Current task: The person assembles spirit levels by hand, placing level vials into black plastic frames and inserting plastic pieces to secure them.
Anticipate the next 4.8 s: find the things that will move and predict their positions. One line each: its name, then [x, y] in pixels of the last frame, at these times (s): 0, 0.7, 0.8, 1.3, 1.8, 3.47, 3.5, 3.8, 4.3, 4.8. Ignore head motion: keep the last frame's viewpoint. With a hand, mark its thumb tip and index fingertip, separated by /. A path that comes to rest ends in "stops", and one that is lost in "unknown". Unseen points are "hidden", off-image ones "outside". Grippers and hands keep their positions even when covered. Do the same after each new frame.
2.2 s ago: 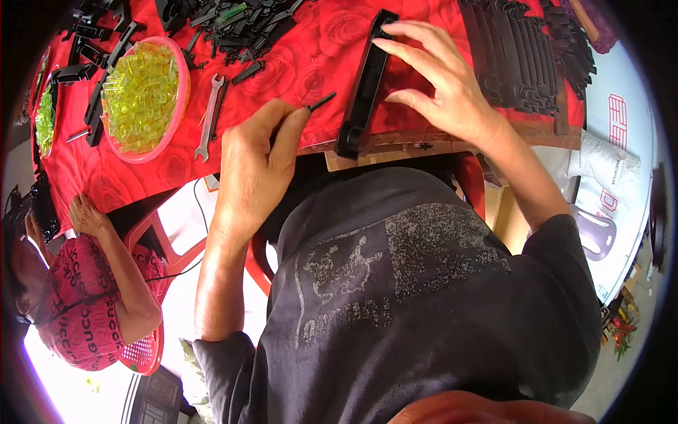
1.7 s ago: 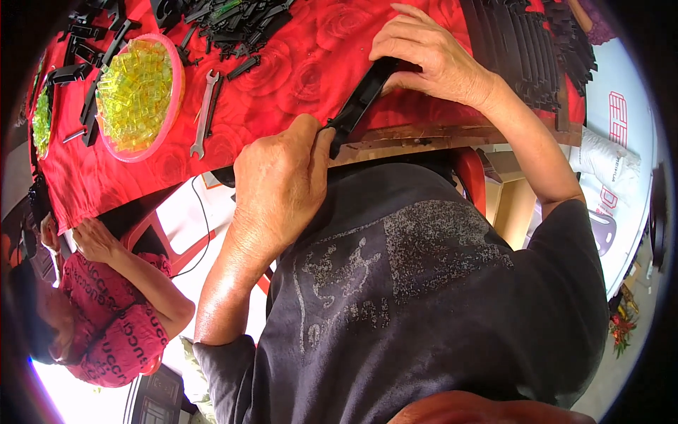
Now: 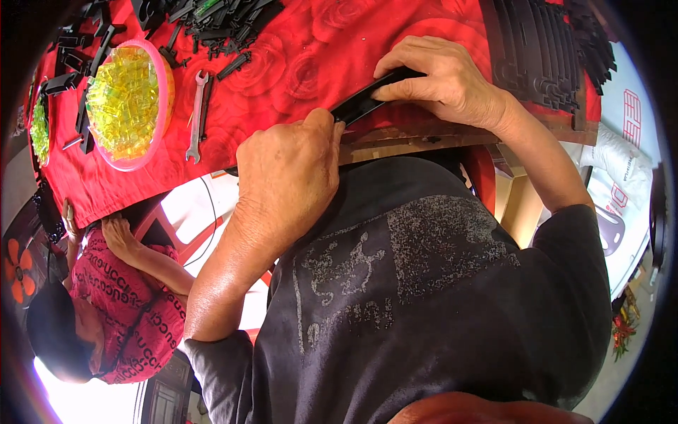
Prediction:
left hand: [338, 129]/[314, 144] [333, 135]/[320, 139] [329, 140]/[320, 140] [326, 141]/[319, 138] [325, 142]/[318, 140] [332, 143]/[324, 138] [330, 147]/[324, 138] [332, 138]/[327, 132] [325, 141]/[311, 142] [317, 148]/[312, 141]

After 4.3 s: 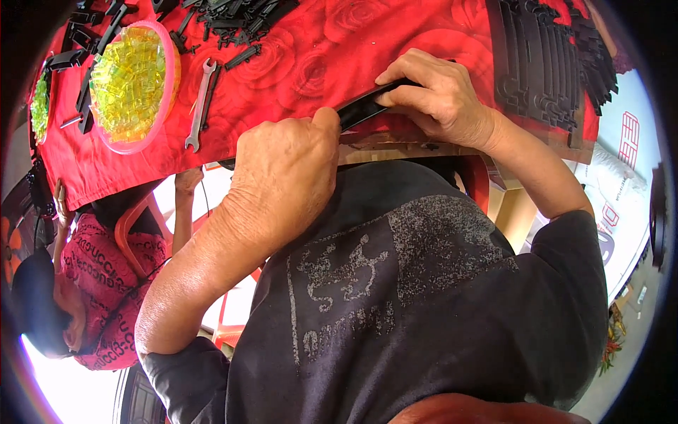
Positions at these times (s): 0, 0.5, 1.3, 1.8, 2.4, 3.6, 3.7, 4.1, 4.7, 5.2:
left hand: [325, 140]/[312, 140] [317, 146]/[313, 139] [325, 145]/[320, 140] [332, 147]/[326, 141] [330, 152]/[325, 143] [363, 171]/[347, 176] [363, 170]/[350, 170] [363, 168]/[360, 155] [370, 171]/[364, 164] [367, 173]/[363, 165]

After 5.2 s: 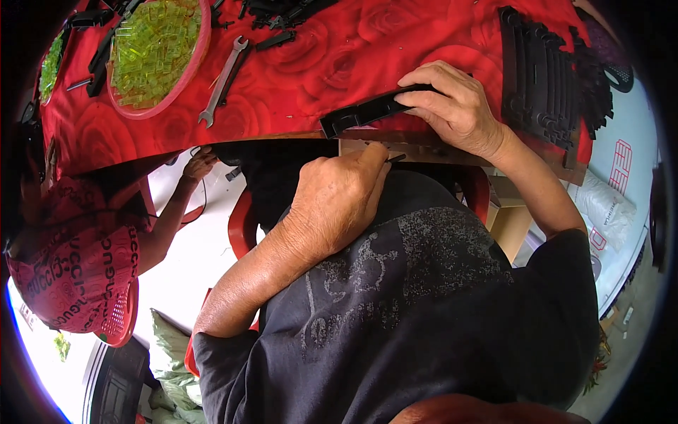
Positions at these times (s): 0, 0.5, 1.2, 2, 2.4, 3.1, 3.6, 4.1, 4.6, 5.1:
thin black rod tool: [389, 161] [388, 161] [387, 157] hidden hidden hidden hidden hidden [279, 120] [288, 126]
left hand: [381, 171]/[377, 162] [381, 171]/[378, 163] [377, 166]/[376, 155] [365, 133]/[355, 129] [362, 120]/[345, 125] [368, 118]/[356, 121] [357, 129]/[354, 122] [368, 116]/[354, 119] [270, 128]/[263, 107] [280, 138]/[274, 119]
right hand: [410, 110]/[406, 98] [405, 111]/[392, 105] [411, 105]/[406, 84] [421, 107]/[416, 96] [415, 114]/[418, 103] [412, 117]/[414, 106] [410, 117]/[407, 103] [411, 118]/[407, 104] [410, 112]/[405, 100] [407, 123]/[388, 107]

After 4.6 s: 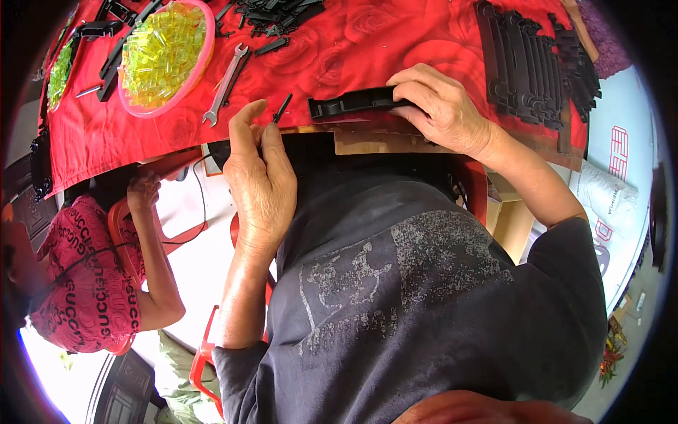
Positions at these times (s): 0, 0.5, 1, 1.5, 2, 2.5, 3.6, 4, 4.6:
black plastic level frame: [370, 100] [372, 104] [406, 45] [362, 75] [370, 94] [378, 103] [385, 77] [375, 83] [373, 93]
thin black rod tool: [278, 117] [287, 126] [287, 117] [338, 46] [354, 62] [363, 67] [312, 57] [292, 54] [292, 54]
left hand: [270, 126]/[263, 108] [280, 139]/[274, 121] [282, 144]/[281, 121] [370, 79]/[356, 76] [339, 77]/[361, 75] [338, 71]/[367, 86] [310, 74]/[288, 53] [374, 110]/[353, 72] [373, 113]/[350, 80]
right hand: [401, 109]/[394, 95] [399, 119]/[379, 103] [417, 71]/[414, 50] [381, 102]/[396, 35] [402, 122]/[385, 83] [403, 140]/[379, 91] [399, 114]/[392, 66] [390, 132]/[386, 71] [396, 147]/[381, 77]

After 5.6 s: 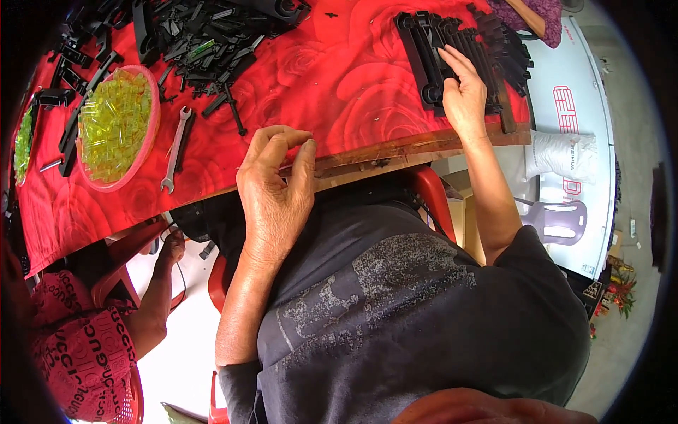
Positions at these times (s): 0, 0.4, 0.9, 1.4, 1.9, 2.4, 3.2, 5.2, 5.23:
black plastic level frame: hidden hidden hidden outside outside [339, 49] [324, 76] [299, 90] [299, 88]
left hand: [307, 147]/[304, 138] [409, 199]/[422, 182] [471, 373]/[495, 333] [281, 168]/[281, 140] [255, 131]/[236, 113] [240, 128]/[232, 120] [232, 131]/[225, 130] [198, 59]/[190, 50] [197, 59]/[189, 50]
right hand: [453, 78]/[442, 50] [431, 72]/[442, 47] [429, 40]/[438, 19] [283, 7]/outside [281, 5]/outside [359, 71]/[354, 61] [343, 98]/[319, 78] [313, 95]/[299, 78] [311, 95]/[298, 79]

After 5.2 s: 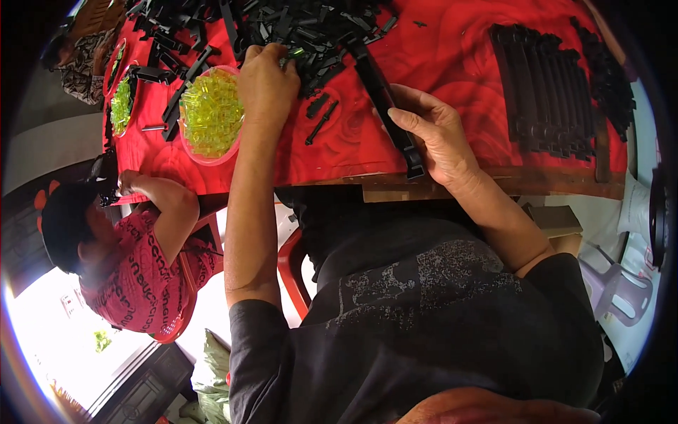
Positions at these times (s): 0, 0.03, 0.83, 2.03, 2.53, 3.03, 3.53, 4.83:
black plastic level frame: [382, 104] [382, 102] [392, 103] [399, 113] [401, 104] stops
small black plastic strip: hidden hidden [350, 82] [384, 79] [395, 86] [397, 91] [397, 91] hidden
left hand: [291, 60]/[283, 51] [291, 59]/[282, 50] [335, 89]/[339, 79] [382, 84]/[380, 62] [386, 88]/[394, 72] [382, 91]/[386, 76] [388, 92]/[390, 72] [392, 100]/[391, 76]
right hand: [394, 111]/[386, 89] [392, 111]/[385, 90] [402, 99]/[388, 93] [408, 94]/[393, 98] [413, 91]/[396, 96] [411, 89]/[400, 96] [408, 95]/[398, 91] [407, 98]/[396, 97]

